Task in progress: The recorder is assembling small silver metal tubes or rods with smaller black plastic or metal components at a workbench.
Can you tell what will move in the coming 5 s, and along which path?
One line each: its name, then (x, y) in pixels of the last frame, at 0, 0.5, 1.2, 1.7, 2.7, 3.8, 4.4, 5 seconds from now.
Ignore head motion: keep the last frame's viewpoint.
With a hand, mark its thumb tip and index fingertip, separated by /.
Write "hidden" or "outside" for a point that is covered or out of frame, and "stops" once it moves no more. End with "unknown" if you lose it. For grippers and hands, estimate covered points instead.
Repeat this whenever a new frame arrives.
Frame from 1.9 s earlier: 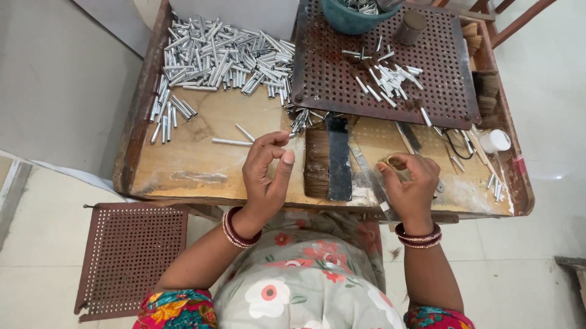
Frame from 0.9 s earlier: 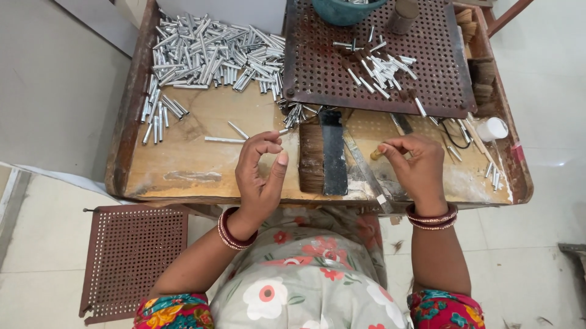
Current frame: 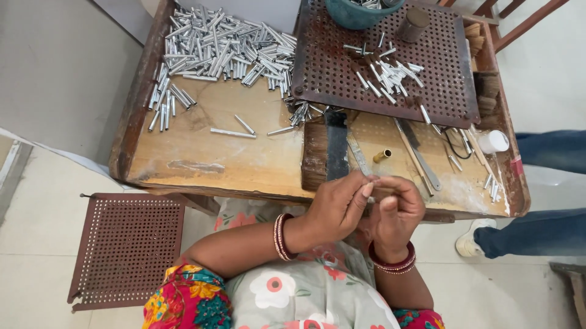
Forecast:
wooden stick with metal tip: (415, 160) (415, 160) (415, 160) (415, 160) (415, 160) (413, 146) (355, 196) (404, 164)
small tuft of brown bristles: (375, 183) hidden hidden (372, 198) (373, 203) hidden hidden (327, 173)
silver metal tube: hidden hidden hidden (362, 198) (356, 201) (325, 171) (316, 158) (336, 178)
left hand: (370, 188)/(370, 185) (368, 193)/(363, 191) (277, 77)/(280, 66) (349, 200)/(356, 189) (341, 200)/(348, 193) (327, 179)/(327, 172) (317, 166)/(318, 162) (337, 186)/(340, 184)
right hand: (394, 196)/(385, 187) (373, 190)/(375, 188) (403, 192)/(406, 188) (387, 200)/(380, 194) (370, 240)/(380, 184) (412, 152)/(420, 148) (368, 204)/(377, 199) (405, 176)/(410, 166)

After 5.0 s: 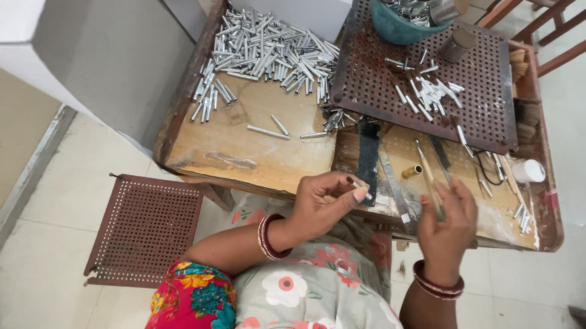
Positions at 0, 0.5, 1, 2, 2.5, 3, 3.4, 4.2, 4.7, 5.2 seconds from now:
small tuft of brown bristles: (351, 181) hidden hidden (406, 230) (407, 230) hidden hidden hidden hidden hidden
silver metal tube: (359, 187) (374, 220) (374, 223) (411, 242) (412, 240) hidden hidden hidden hidden hidden
small tuft of brown bristles: hidden hidden hidden hidden hidden hidden hidden (336, 190) (361, 196) (389, 184)
left hand: (359, 195)/(362, 193) (365, 206)/(367, 206) (365, 205)/(369, 208) (376, 259)/(378, 247) (376, 248)/(374, 243) (330, 169)/(334, 155) (356, 204)/(344, 145) (332, 197)/(331, 185) (335, 196)/(328, 179) (362, 209)/(358, 212)
right hand: (428, 192)/(434, 182) (374, 227)/(378, 217) (375, 231)/(380, 221) (417, 245)/(417, 240) (417, 245)/(416, 237) (452, 119)/(446, 109) (365, 201)/(370, 191) (340, 188)/(346, 188) (368, 199)/(374, 197) (359, 213)/(365, 202)

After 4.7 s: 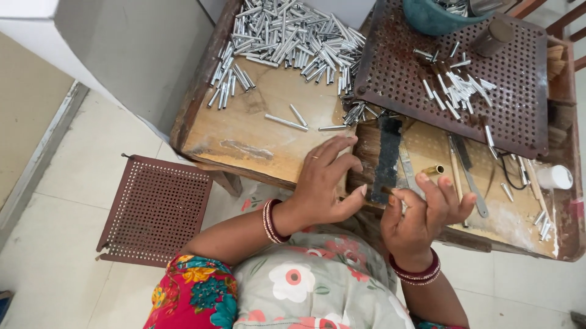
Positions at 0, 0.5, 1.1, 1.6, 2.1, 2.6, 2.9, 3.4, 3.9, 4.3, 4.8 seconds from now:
short brass tube: (433, 171) (433, 171) (433, 171) (433, 171) (433, 171) (459, 171) (450, 168) (455, 170) (452, 170) (460, 172) (451, 169)
small tuft of brown bristles: (386, 190) (417, 181) (449, 172) (459, 174) hidden hidden hidden hidden hidden hidden (458, 172)
left hand: (363, 188)/(356, 170) (391, 204)/(384, 207) (440, 169)/(467, 126) (437, 173)/(470, 134) (383, 180)/(394, 126) (371, 153)/(366, 116) (359, 132)/(352, 133) (348, 135)/(345, 149) (350, 138)/(347, 132) (350, 145)/(347, 139) (371, 158)/(369, 148)
right hand: (395, 195)/(400, 192) (384, 208)/(391, 197) (458, 165)/(454, 166) (448, 174)/(450, 168) (426, 186)/(460, 156) (443, 166)/(454, 165) (435, 170)/(448, 169) (436, 168)/(449, 170) (429, 166)/(442, 170) (433, 174)/(447, 173) (465, 170)/(464, 169)

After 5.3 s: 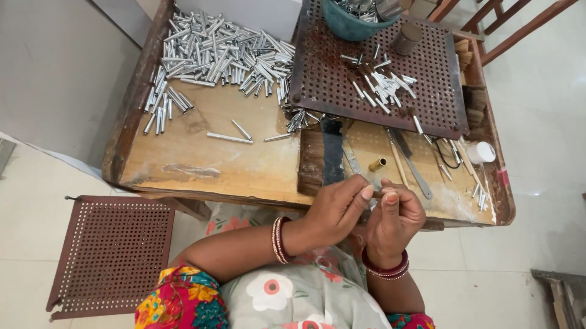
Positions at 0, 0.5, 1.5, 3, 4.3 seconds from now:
small tuft of brown bristles: (377, 194) (350, 185) hidden hidden (364, 206)
silver metal tube: hidden hidden hidden (355, 216) (346, 201)
left hand: (371, 194)/(368, 193) (338, 182)/(336, 189) (215, 66)/(217, 65) (350, 219)/(349, 213) (336, 203)/(338, 195)
right hand: (394, 196)/(388, 192) (392, 207)/(393, 204) (391, 185)/(392, 182) (365, 199)/(367, 196) (360, 235)/(371, 189)

